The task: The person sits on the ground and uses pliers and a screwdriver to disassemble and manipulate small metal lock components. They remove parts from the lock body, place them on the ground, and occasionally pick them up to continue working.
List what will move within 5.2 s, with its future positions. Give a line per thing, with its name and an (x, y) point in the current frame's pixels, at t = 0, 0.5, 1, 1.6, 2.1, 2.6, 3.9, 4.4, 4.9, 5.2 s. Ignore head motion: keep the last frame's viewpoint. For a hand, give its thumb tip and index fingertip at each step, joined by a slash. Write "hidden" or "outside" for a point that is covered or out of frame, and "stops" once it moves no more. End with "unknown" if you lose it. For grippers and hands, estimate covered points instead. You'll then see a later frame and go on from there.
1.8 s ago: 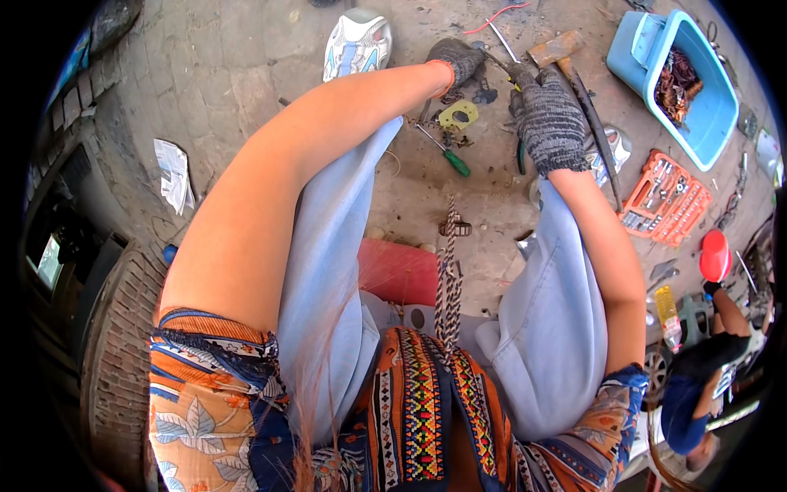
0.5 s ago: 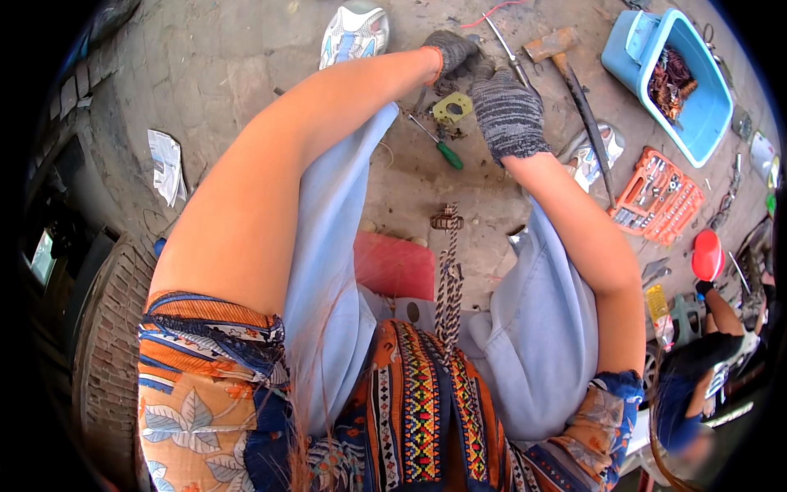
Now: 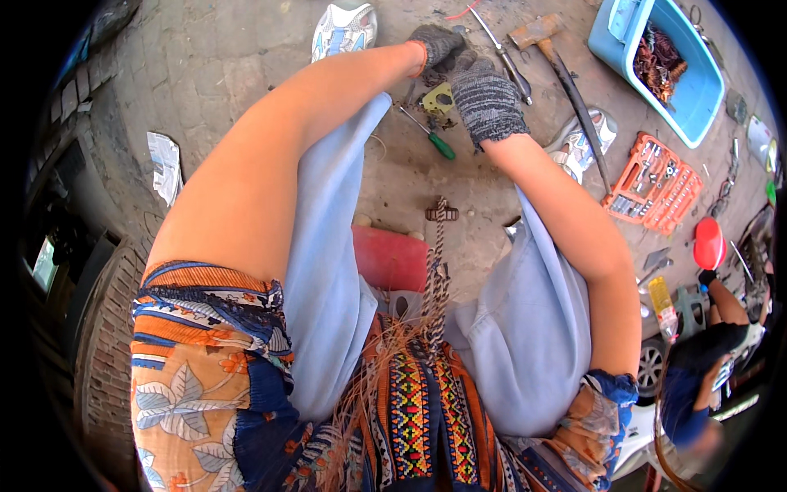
left hand: (463, 41)/(461, 46) (468, 40)/(467, 49) (463, 38)/(461, 49) (472, 41)/(472, 55) (472, 41)/(472, 55) (478, 49)/(468, 52) (470, 44)/(466, 42) (476, 36)/(476, 50) stops
right hand: (467, 81)/(470, 65) (465, 72)/(468, 57) (468, 73)/(469, 63) (508, 71)/(501, 56) (501, 59)/(499, 54) (483, 66)/(482, 62) (462, 66)/(466, 61) (512, 79)/(507, 52) (499, 60)/(504, 48) (500, 69)/(497, 50)

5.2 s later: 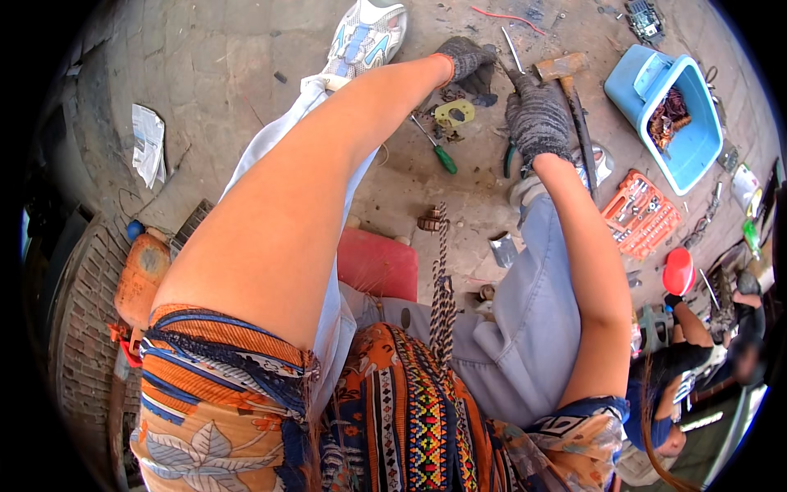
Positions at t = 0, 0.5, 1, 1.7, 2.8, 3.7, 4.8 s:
right hand: (517, 95)/(516, 75) (514, 96)/(510, 71) (516, 100)/(511, 77) (523, 90)/(517, 71) (502, 88)/(508, 80) (490, 88)/(498, 82) (492, 84)/(500, 76)

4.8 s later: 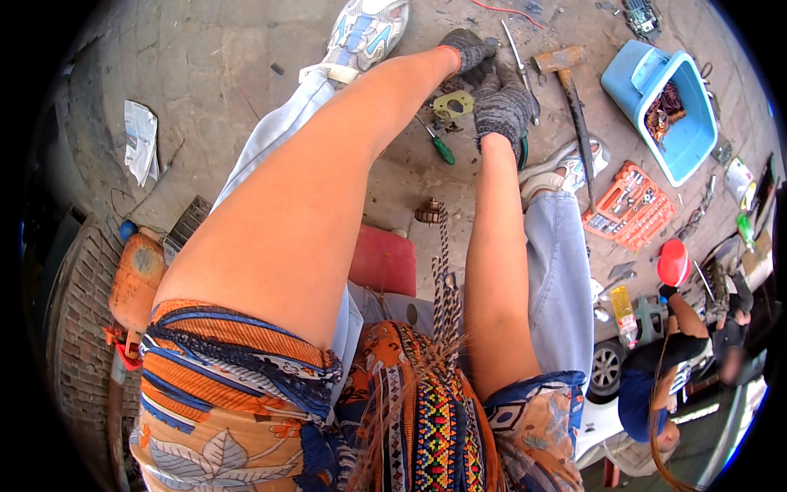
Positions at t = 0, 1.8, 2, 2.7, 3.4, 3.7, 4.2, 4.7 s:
yellow and black screwdriver: hidden hidden hidden hidden hidden (512, 99) (535, 44) (550, 57)
left hand: (494, 49)/(484, 55) (499, 49)/(490, 62) (497, 46)/(488, 60) (498, 46)/(485, 53) (502, 49)/(487, 52) (497, 55)/(492, 55) (491, 59)/(484, 64) (513, 60)/(516, 52)
right hand: (492, 76)/(500, 68) (493, 74)/(499, 66) (493, 75)/(500, 67) (492, 69)/(498, 66) (491, 60)/(501, 63) (498, 66)/(507, 62) (516, 54)/(519, 45) (531, 61)/(523, 61)

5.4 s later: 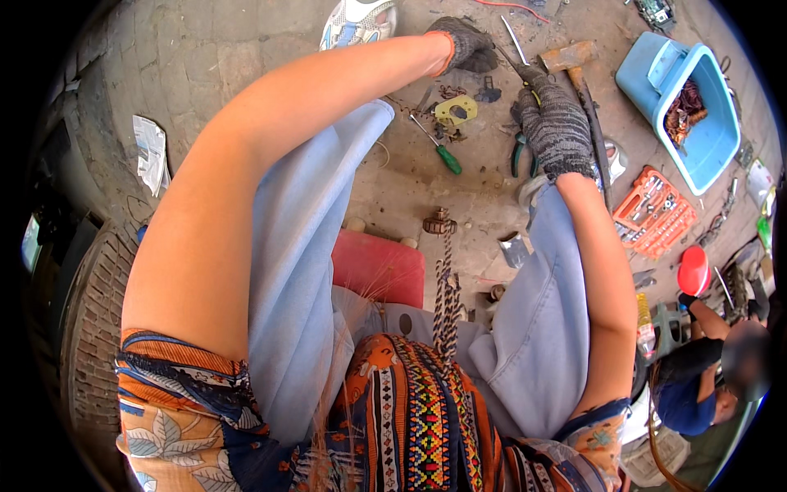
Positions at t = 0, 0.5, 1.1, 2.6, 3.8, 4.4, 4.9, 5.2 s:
yellow and black screwdriver: (525, 81) (514, 61) (516, 59) hidden (505, 42) (516, 50) (526, 56) (513, 60)
left hand: (490, 37)/(492, 46) (494, 39)/(492, 50) (492, 39)/(494, 50) (493, 32)/(489, 34) (492, 42)/(495, 52) (492, 38)/(492, 46) (501, 53)/(500, 68) (503, 57)/(501, 67)
right hand: (528, 91)/(530, 69) (521, 79)/(523, 65) (521, 69)/(522, 59) (500, 71)/(500, 69) (520, 58)/(514, 42) (498, 71)/(503, 62) (534, 71)/(532, 56) (524, 82)/(521, 65)

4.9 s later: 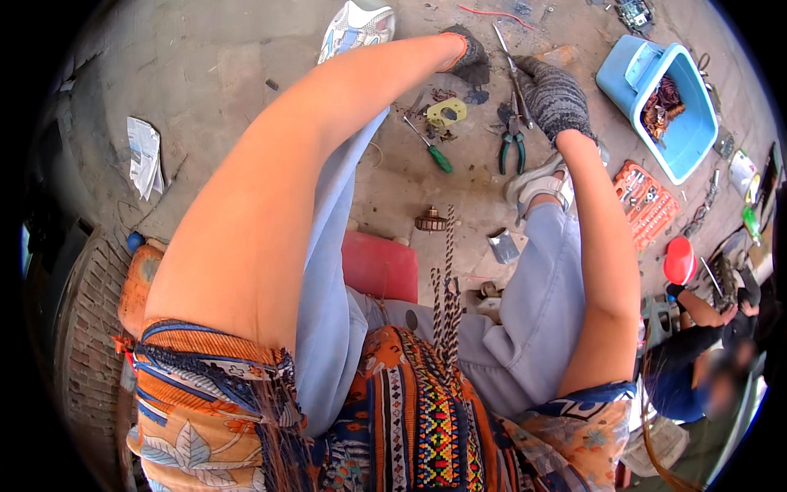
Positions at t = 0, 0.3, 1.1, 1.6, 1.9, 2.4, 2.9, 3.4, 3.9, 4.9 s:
small metal and gray plastic lock component: hidden hidden (542, 121) (573, 125) (582, 116) (575, 126) (582, 134) (554, 165) (572, 123) (577, 136)
left hand: (489, 57)/(488, 71) (491, 61)/(489, 71) (541, 108)/(527, 118) (558, 138)/(562, 126) (570, 132)/(563, 128) (574, 154)/(569, 140) (563, 151)/(586, 127) (565, 146)/(562, 148) (577, 129)/(569, 136) (511, 112)/(556, 100)
right hand: (522, 73)/(520, 60) (512, 84)/(509, 69) (558, 135)/(554, 106) (596, 131)/(573, 120) (595, 133)/(574, 122) (581, 135)/(564, 117) (559, 157)/(565, 126) (545, 180)/(560, 157) (586, 150)/(589, 126) (561, 140)/(554, 121)

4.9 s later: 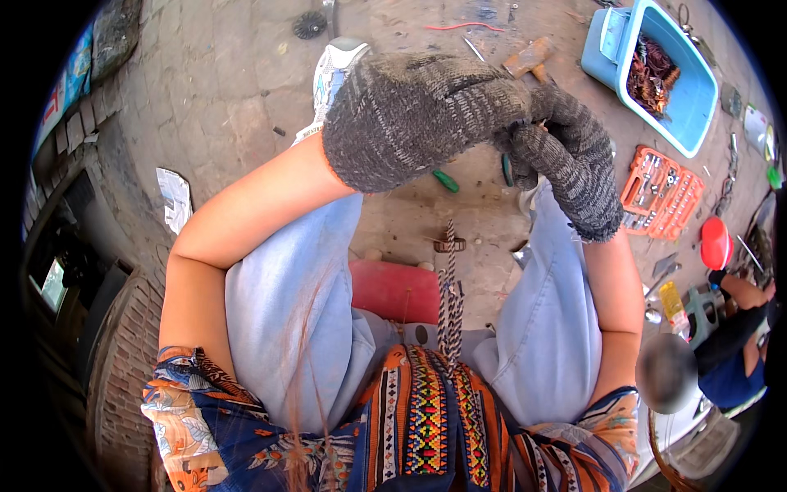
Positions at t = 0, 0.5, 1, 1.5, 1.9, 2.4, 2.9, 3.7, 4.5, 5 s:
small metal and gray plastic lock component: (536, 124) (506, 109) (523, 128) (529, 114) (522, 107) (505, 108) (505, 107) (513, 92) (504, 95) (496, 93)
left hand: (466, 119)/(502, 94) (471, 112)/(485, 84) (484, 131)/(501, 104) (489, 122)/(503, 97) (482, 108)/(492, 50) (487, 119)/(496, 63) (478, 119)/(495, 76) (477, 99)/(486, 86) (484, 108)/(490, 74) (477, 117)/(481, 83)
right hand: (519, 132)/(511, 116) (509, 132)/(511, 107) (511, 134)/(512, 106) (523, 143)/(521, 113) (522, 119)/(529, 89) (513, 124)/(509, 108) (514, 131)/(514, 114) (528, 106)/(513, 85) (506, 126)/(523, 57) (511, 112)/(514, 62)

